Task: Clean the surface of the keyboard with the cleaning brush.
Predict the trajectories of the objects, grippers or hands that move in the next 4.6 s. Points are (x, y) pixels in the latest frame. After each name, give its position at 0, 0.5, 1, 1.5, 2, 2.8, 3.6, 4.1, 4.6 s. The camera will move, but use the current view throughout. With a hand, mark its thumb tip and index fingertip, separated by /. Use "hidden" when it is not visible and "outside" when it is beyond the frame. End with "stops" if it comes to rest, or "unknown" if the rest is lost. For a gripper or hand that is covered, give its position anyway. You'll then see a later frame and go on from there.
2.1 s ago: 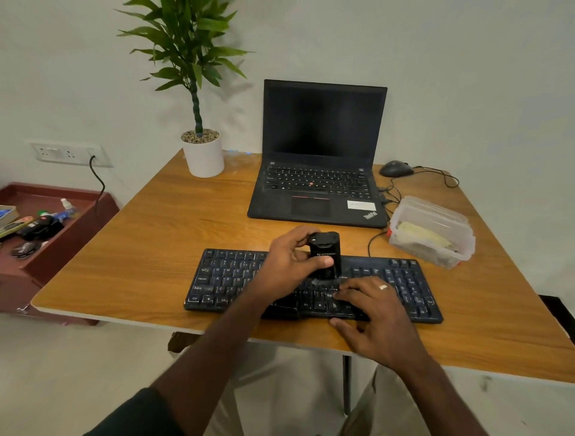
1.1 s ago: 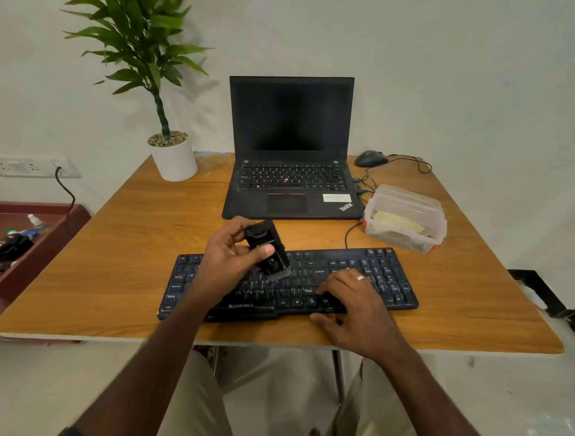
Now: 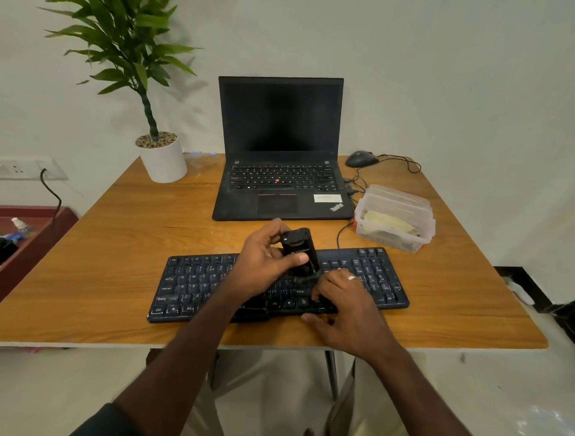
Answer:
black cleaning brush: (301, 253) (284, 257) (293, 259) (319, 255) (320, 251) (343, 250) (326, 249) (328, 253) (357, 234)
black wired keyboard: (281, 287) (278, 286) (270, 287) (262, 286) (259, 285) (261, 285) (256, 285) (259, 284) (259, 289)
left hand: (301, 257)/(292, 243) (283, 263)/(274, 249) (294, 264)/(284, 250) (322, 259)/(308, 246) (323, 254)/(311, 243) (348, 259)/(336, 243) (328, 257)/(315, 246) (330, 260)/(318, 245) (358, 237)/(346, 226)
right hand: (302, 317)/(315, 299) (314, 310)/(326, 291) (338, 319)/(352, 278) (338, 316)/(352, 275) (338, 315)/(351, 275) (340, 316)/(362, 267) (339, 315)/(360, 273) (366, 311)/(379, 280) (362, 311)/(370, 291)

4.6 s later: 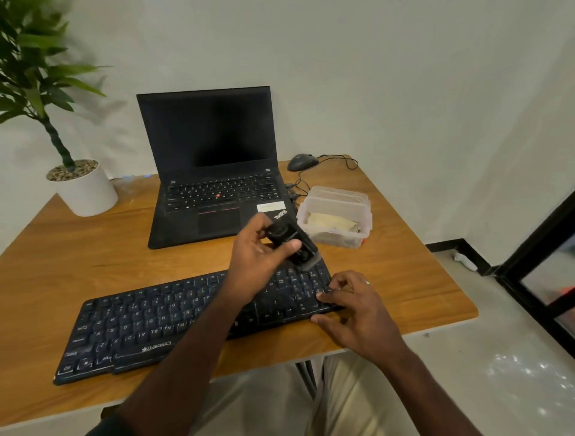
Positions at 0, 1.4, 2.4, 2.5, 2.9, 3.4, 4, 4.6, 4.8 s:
black cleaning brush: (294, 242) (292, 248) (313, 256) (295, 248) (143, 302) outside (89, 321) (110, 316) (72, 322)
black wired keyboard: (203, 316) (202, 312) (204, 312) (204, 310) (212, 307) (228, 304) (235, 305) stops
left hand: (296, 245)/(282, 236) (292, 253)/(276, 243) (317, 257)/(303, 249) (296, 248)/(280, 243) (142, 306)/(125, 301) outside (84, 322)/(73, 303) (107, 321)/(101, 302) (67, 331)/(59, 309)
right hand: (312, 317)/(318, 296) (311, 316)/(318, 296) (311, 316)/(319, 297) (312, 317)/(319, 298) (261, 334)/(276, 292) (227, 341)/(234, 295) (226, 343)/(236, 298) stops

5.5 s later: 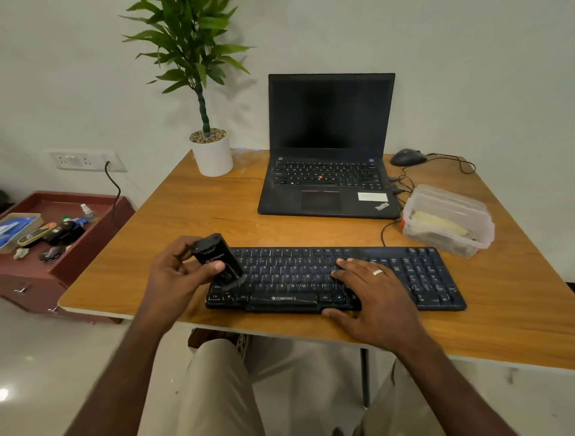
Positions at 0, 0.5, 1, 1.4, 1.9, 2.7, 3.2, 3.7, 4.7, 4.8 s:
black cleaning brush: (219, 260) (265, 250) (306, 255) (277, 258) (289, 253) (333, 265) (339, 258) (346, 257) (371, 254) (365, 248)
black wired keyboard: (332, 279) (332, 279) (334, 278) (334, 278) (336, 278) (334, 281) (334, 281) (333, 281) (294, 281) (293, 281)
left hand: (218, 266)/(214, 247) (261, 251)/(254, 238) (306, 256)/(300, 242) (278, 261)/(272, 246) (289, 255)/(281, 243) (335, 269)/(327, 254) (341, 263)/(332, 249) (348, 258)/(332, 248) (376, 257)/(362, 243) (369, 251)/(354, 239)
right hand: (324, 310)/(336, 273) (324, 308)/(337, 273) (324, 307)/(338, 272) (324, 308)/(337, 273) (361, 311)/(374, 273) (361, 310)/(373, 274) (360, 310)/(377, 266) (360, 308)/(382, 259) (365, 313)/(389, 268) (365, 314)/(388, 268)

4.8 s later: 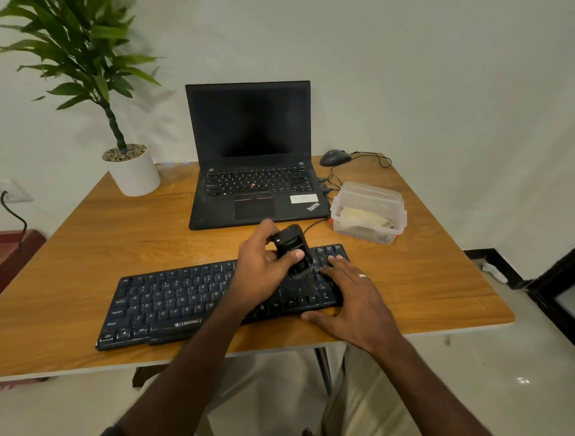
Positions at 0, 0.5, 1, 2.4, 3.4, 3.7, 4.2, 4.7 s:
black cleaning brush: (294, 250) (314, 264) (300, 258) (303, 253) (299, 261) (324, 256) (300, 260) (300, 252)
black wired keyboard: (229, 295) (226, 296) (228, 295) (224, 290) (219, 280) stops
left hand: (298, 252)/(282, 244) (317, 266)/(309, 251) (301, 259)/(289, 249) (306, 259)/(290, 251) (299, 264)/(289, 251) (327, 257)/(312, 248) (305, 266)/(301, 249) (305, 255)/(304, 237)
right hand: (302, 314)/(322, 265) (303, 315)/(328, 257) (330, 308)/(338, 257) (320, 302)/(333, 260) (326, 307)/(333, 251) (326, 305)/(332, 256) (323, 303)/(327, 259) (323, 303)/(326, 258)

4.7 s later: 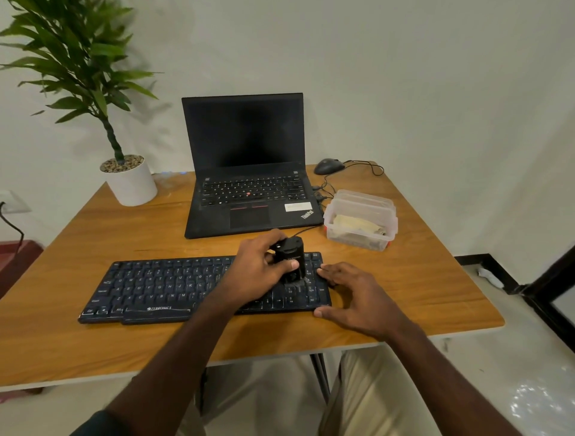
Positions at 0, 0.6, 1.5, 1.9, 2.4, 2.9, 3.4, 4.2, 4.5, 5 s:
black cleaning brush: (291, 259) (285, 261) (253, 257) (126, 273) (85, 302) (131, 283) (125, 297) (66, 307) (96, 305) (114, 294)
black wired keyboard: (208, 287) (206, 286) (213, 285) (226, 285) (246, 287) (249, 287) stops
left hand: (296, 263)/(294, 245) (288, 264)/(284, 247) (254, 260)/(248, 246) (124, 274)/(111, 265) (86, 309)/(75, 288) (127, 290)/(122, 270) (120, 302)/(116, 284) (71, 313)/(57, 294) (97, 308)/(90, 289) (114, 295)/(107, 277)
right hand: (314, 309)/(317, 265) (313, 309)/(317, 266) (310, 311)/(316, 267) (233, 317)/(231, 290) (246, 324)/(258, 295) stops

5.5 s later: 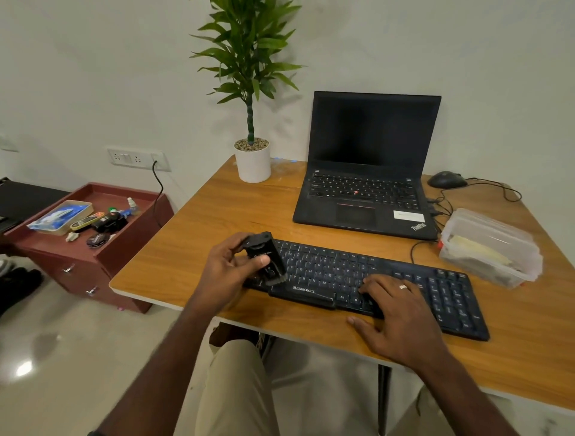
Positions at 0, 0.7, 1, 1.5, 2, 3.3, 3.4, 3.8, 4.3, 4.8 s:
black cleaning brush: (266, 258) (306, 257) (338, 280) (299, 270) (321, 265) (323, 269) (337, 277) (405, 289) (378, 283) (443, 294)
black wired keyboard: (358, 285) (357, 284) (357, 284) (355, 285) (357, 282) (314, 277) (312, 276) (316, 278) (318, 279) (316, 285)
left hand: (266, 260)/(266, 242) (302, 258)/(300, 243) (339, 283)/(338, 263) (303, 273)/(299, 252) (320, 269)/(319, 251) (322, 274)/(321, 255) (338, 282)/(339, 262) (410, 296)/(410, 273) (382, 289)/(379, 270) (447, 297)/(442, 280)
right hand: (350, 318)/(361, 293) (350, 319)/(364, 288) (349, 320)/(362, 288) (351, 320)/(362, 292) (381, 325)/(394, 295) (394, 324)/(398, 283) (391, 323)/(397, 283) (384, 321)/(397, 272) (403, 330)/(408, 283) (419, 333)/(424, 273)

